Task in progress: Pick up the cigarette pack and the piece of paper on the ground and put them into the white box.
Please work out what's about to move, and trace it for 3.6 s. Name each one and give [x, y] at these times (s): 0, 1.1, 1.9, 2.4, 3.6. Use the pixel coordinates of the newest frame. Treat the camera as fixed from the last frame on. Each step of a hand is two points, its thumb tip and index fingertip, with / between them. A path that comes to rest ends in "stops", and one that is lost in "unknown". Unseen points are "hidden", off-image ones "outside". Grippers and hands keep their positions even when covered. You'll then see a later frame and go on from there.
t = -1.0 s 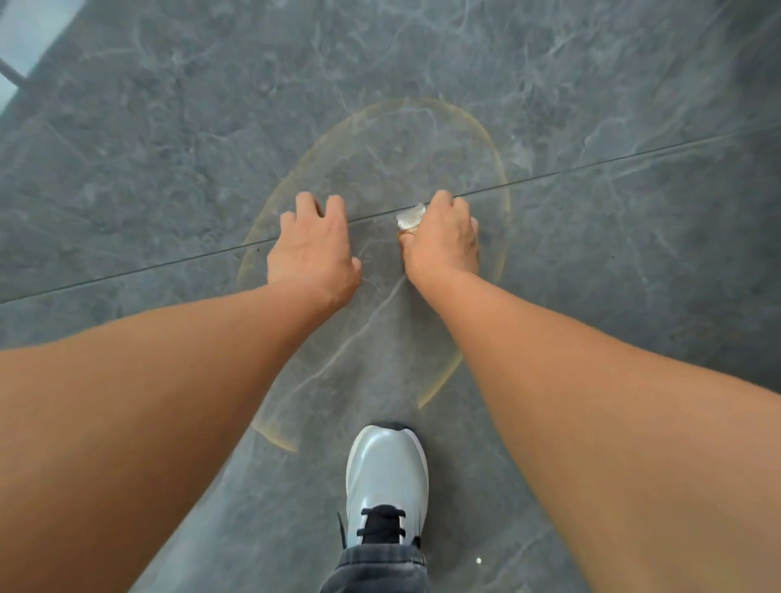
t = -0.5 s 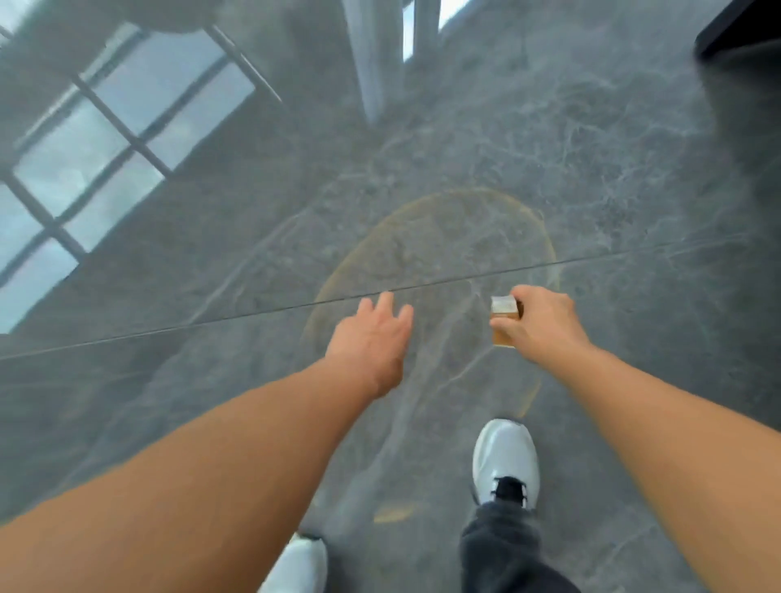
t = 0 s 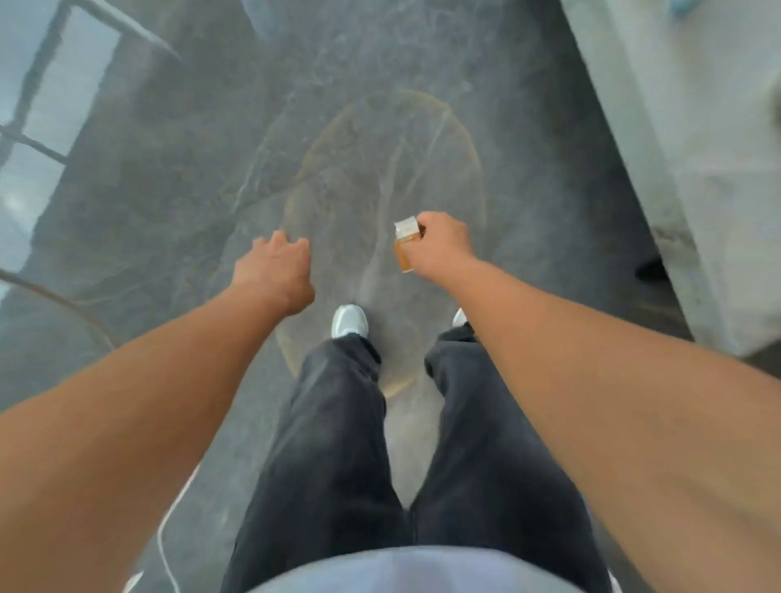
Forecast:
orange and white cigarette pack: [408, 242] outside [529, 364] [544, 368] outside
left hand: [303, 282]/[301, 260] [761, 549]/[755, 516] [500, 338]/[501, 329] [512, 343]/[511, 343] outside
right hand: [407, 239]/[406, 245] outside [527, 365]/[529, 366] [543, 369]/[543, 371] outside

